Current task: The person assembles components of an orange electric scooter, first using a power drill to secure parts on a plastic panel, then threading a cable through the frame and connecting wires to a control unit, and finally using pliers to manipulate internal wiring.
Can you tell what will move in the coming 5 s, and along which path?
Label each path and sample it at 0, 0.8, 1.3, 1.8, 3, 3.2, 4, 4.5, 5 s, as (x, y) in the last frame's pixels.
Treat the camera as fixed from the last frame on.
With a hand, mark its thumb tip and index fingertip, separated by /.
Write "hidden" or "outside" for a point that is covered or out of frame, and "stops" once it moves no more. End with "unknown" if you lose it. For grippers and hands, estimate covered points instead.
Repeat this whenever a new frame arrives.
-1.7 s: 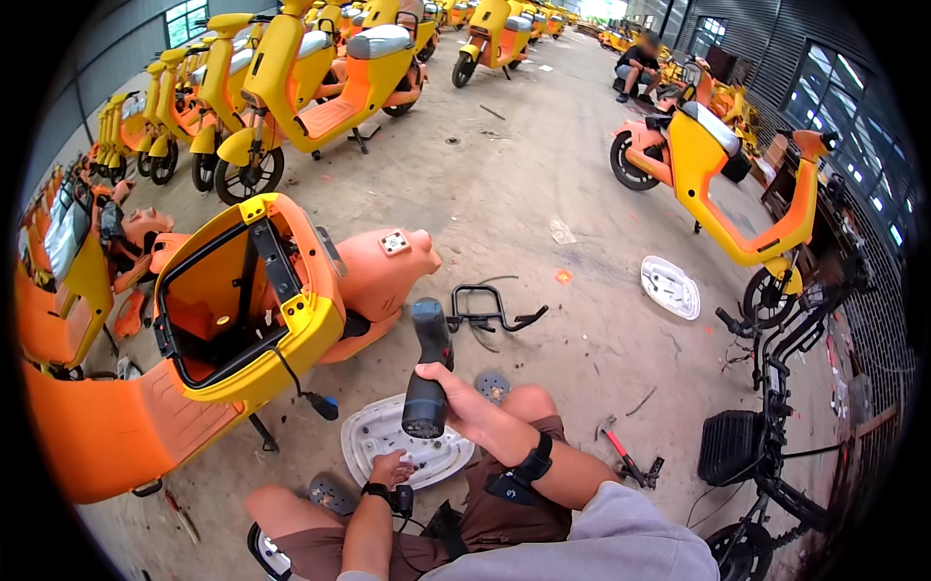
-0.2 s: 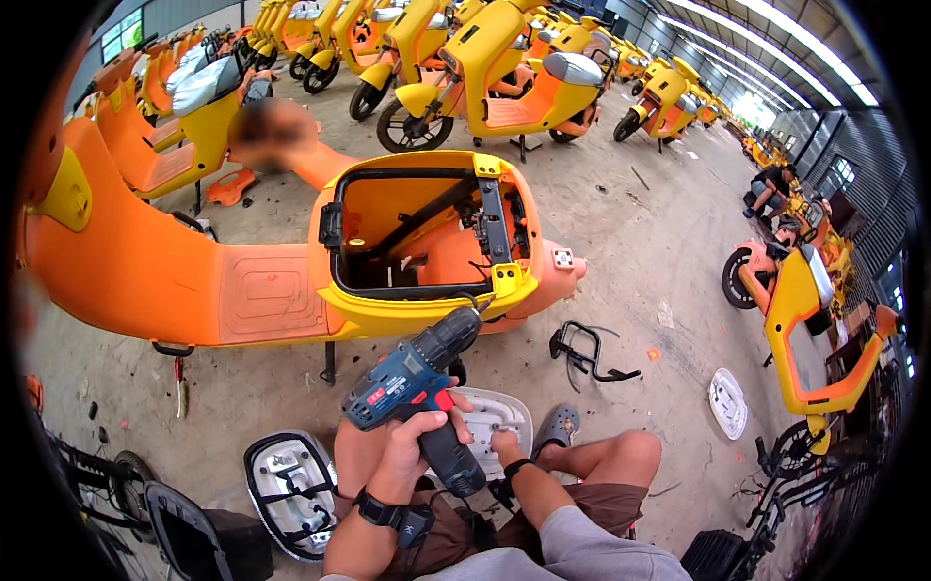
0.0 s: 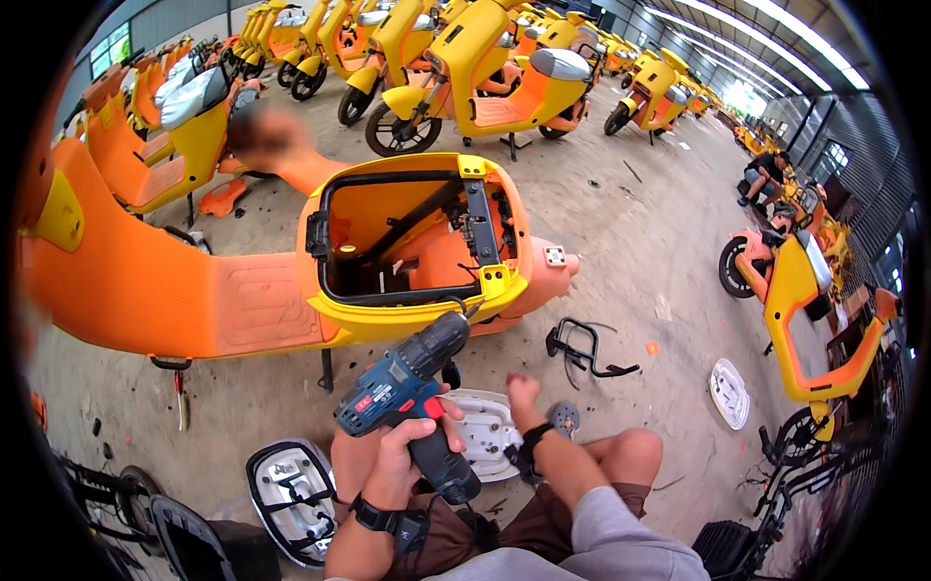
blue cordless power drill: (402, 389) (423, 381) (437, 389) (427, 397) (458, 399) (464, 392) (446, 398) stops
orange plastic panel with black light unit: (518, 229) (517, 233) (526, 233) (532, 246) (532, 231) (537, 236) (570, 202) (605, 275) (581, 259)
thin black cable: hidden hidden hidden hidden hidden (512, 251) (538, 242) (552, 283) (536, 272)
left hand: (424, 424)/(439, 388) (449, 416)/(460, 384) (464, 425)/(474, 396) (450, 438)/(461, 406) (480, 437)/(491, 409) (488, 430)/(498, 404) (469, 438)/(478, 407) stops
right hand: (512, 377)/(505, 377) (514, 255)/(503, 252) (528, 248)/(516, 240) (533, 240)/(525, 233) (514, 231)/(532, 215) (524, 230)/(529, 208) (597, 214)/(588, 197) (618, 287)/(615, 277) (607, 257)/(611, 243)

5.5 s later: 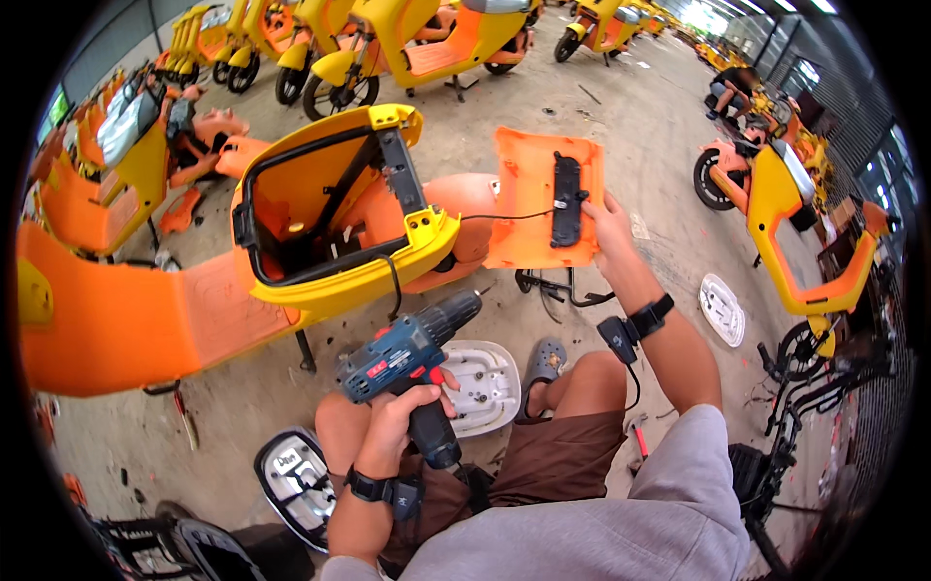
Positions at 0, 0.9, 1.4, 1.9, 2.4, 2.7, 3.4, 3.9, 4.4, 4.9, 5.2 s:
blue cordless power drill: (404, 354) (453, 391) (462, 393) hidden hidden hidden hidden hidden hidden hidden hidden
orange plastic panel with black light unit: (547, 199) (540, 244) (542, 253) (570, 240) (592, 218) (588, 210) (608, 188) (618, 182) (615, 184) (596, 208) (602, 220)
thin black cable: (502, 216) (504, 233) (512, 258) (543, 259) (573, 259) (577, 249) hidden hidden hidden hidden (585, 258)
left hand: (438, 390)/(443, 357) (473, 406)/(467, 405) (477, 408)/(469, 398) unknown
right hand: (585, 202)/(587, 185) (578, 259)/(585, 234) (584, 273)/(588, 250) (590, 262)/(602, 246) (613, 238)/(611, 229) (611, 229)/(610, 218) (611, 225)/(621, 218) (627, 228)/(638, 221) (628, 227)/(641, 220) (620, 230)/(630, 223) (625, 241)/(632, 234)

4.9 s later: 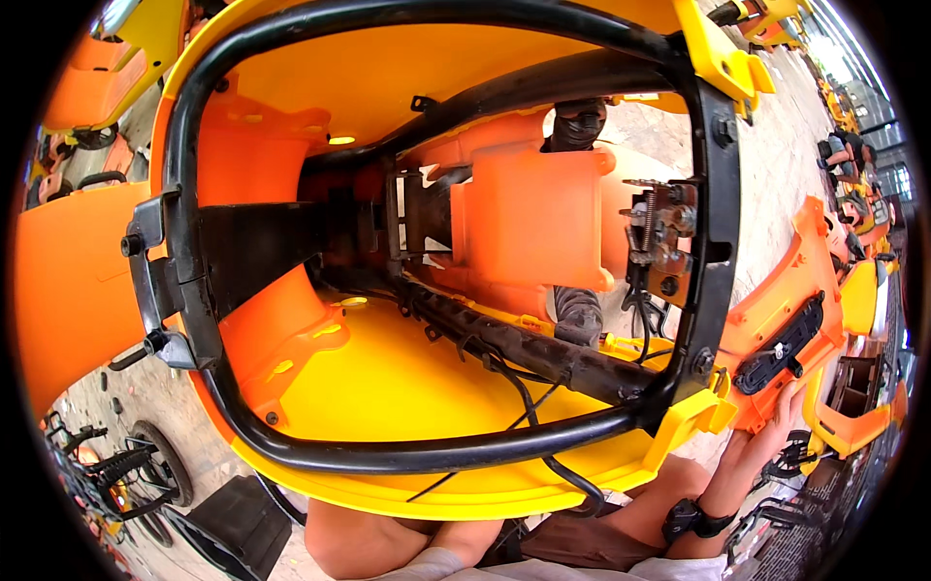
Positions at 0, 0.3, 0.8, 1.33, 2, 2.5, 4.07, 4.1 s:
orange plastic panel with black light unit: (783, 322) (777, 334) (770, 329) (696, 341) (622, 386) (612, 468) (642, 460) (641, 460)
thin black cable: hidden (734, 359) (723, 378) (668, 329) (643, 339) hidden hidden hidden
right hand: (795, 387)/(799, 366) (788, 393)/(790, 372) (792, 392)/(795, 375) (734, 376)/(735, 350) (655, 412)/(653, 388) (816, 413)/(798, 362) (367, 265)/(376, 267) (366, 268)/(373, 270)

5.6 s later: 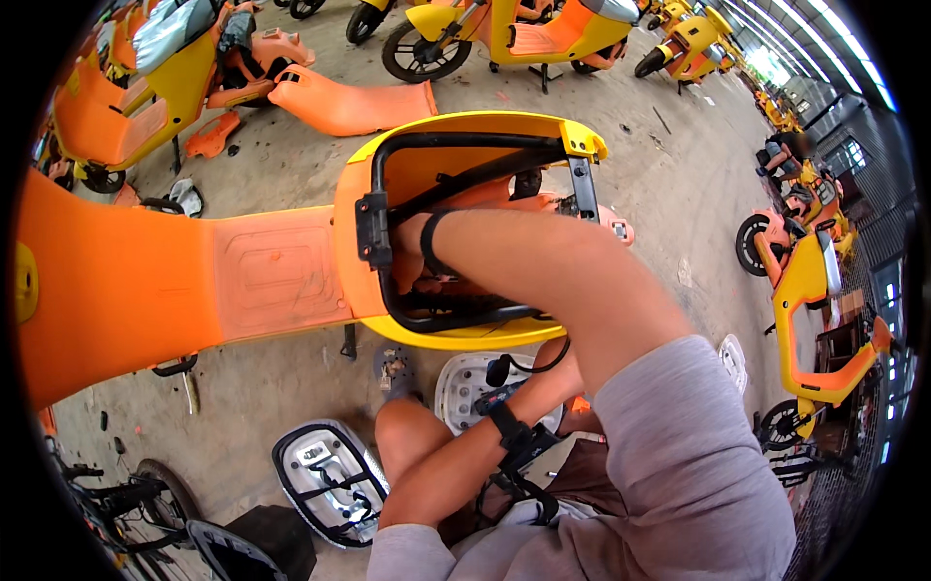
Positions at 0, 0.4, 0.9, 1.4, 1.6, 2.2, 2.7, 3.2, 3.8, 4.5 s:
orange plastic panel with black light unit: (580, 405) (589, 339) (598, 343) (661, 377) (678, 378) (692, 384) (640, 391) (613, 410) (587, 432) hidden
thin black cable: hidden hidden (611, 322) (623, 299) (655, 300) (675, 300) (645, 293) (650, 321) (588, 294) hidden
left hand: (591, 356)/(593, 327) (577, 354)/(576, 317) (593, 361)/(587, 319) (633, 401)/(644, 356) (641, 402)/(668, 366) (648, 392)/(680, 370) (616, 394)/(630, 380) (594, 416)/(606, 400) (557, 426)/(563, 411) (566, 430)/(569, 422)
right hand: (405, 292)/(426, 294) (430, 268)/(449, 270) (504, 206)/(491, 201) (635, 322)/(627, 315) (689, 312)/(672, 327) (704, 300)/(697, 314) (633, 229)/(628, 247) (637, 265)/(627, 280) (593, 287)/(583, 289) (616, 267)/(610, 277)

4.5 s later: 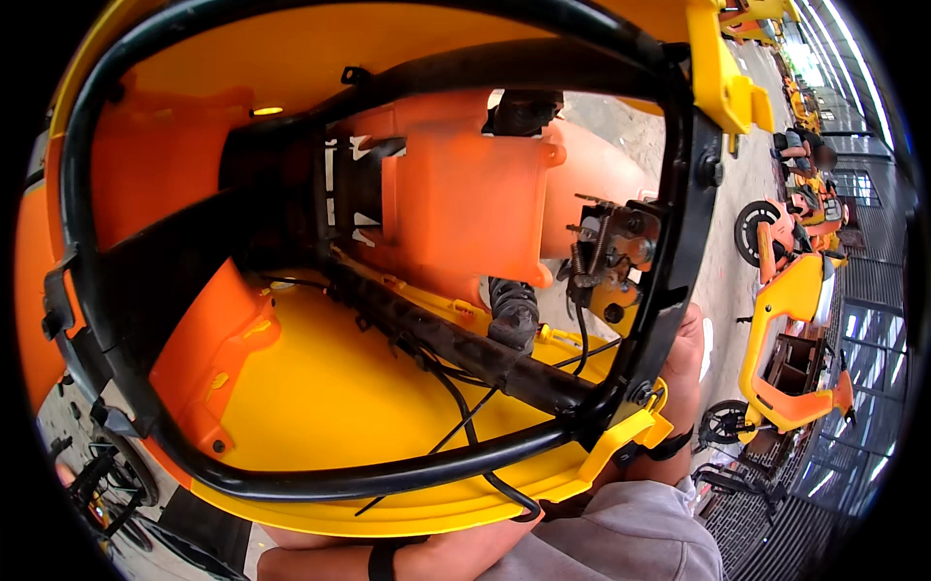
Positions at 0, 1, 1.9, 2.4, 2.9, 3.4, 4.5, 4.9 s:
orange plastic panel with black light unit: hidden (425, 475) (436, 447) (431, 454) (433, 448) (437, 442) (431, 462) (428, 459)
left hand: (506, 510)/(512, 494) (538, 470)/(535, 472) (507, 472)/(508, 467) (500, 473)/(502, 467) (511, 469)/(516, 463) (522, 474)/(530, 463) (498, 482)/(498, 468) (500, 485)/(503, 475)
right hand: (650, 312)/(632, 315) (805, 359)/(784, 336) (347, 285)/(340, 269) (362, 288)/(335, 273) (332, 291)/(345, 277) (347, 287)/(336, 277) (383, 305)/(376, 290) (387, 314)/(377, 302)

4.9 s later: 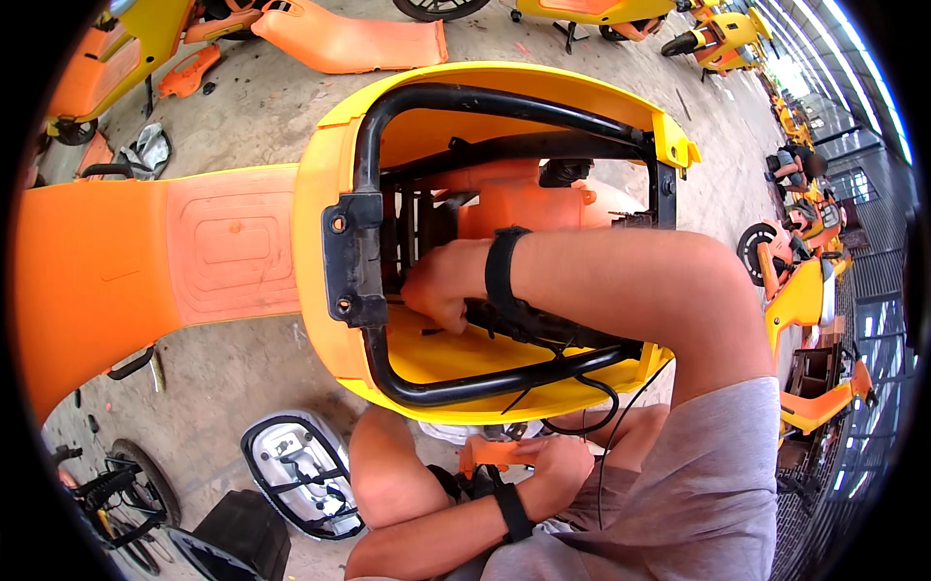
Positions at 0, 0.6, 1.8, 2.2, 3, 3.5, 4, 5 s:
orange plastic panel with black light unit: (495, 453) (500, 456) (497, 452) (592, 475) (495, 465) (520, 454) (516, 441) (503, 455)
thin black cable: hidden hidden (647, 321) (706, 336) (599, 435) (617, 350) (611, 424) (607, 416)
left hand: (560, 468)/(560, 460) (554, 475)/(555, 468) (551, 466)/(552, 458) (565, 463)/(570, 455) (552, 474)/(556, 466) (551, 452)/(553, 445) (566, 447)/(565, 443) (560, 463)/(566, 452)
right hand: (471, 318)/(460, 311) (467, 297)/(471, 287) (673, 310)/(654, 332) (758, 306)/(752, 318) (728, 294)/(726, 269) (621, 290)/(596, 298) (629, 271)/(613, 283) (656, 285)/(634, 299)

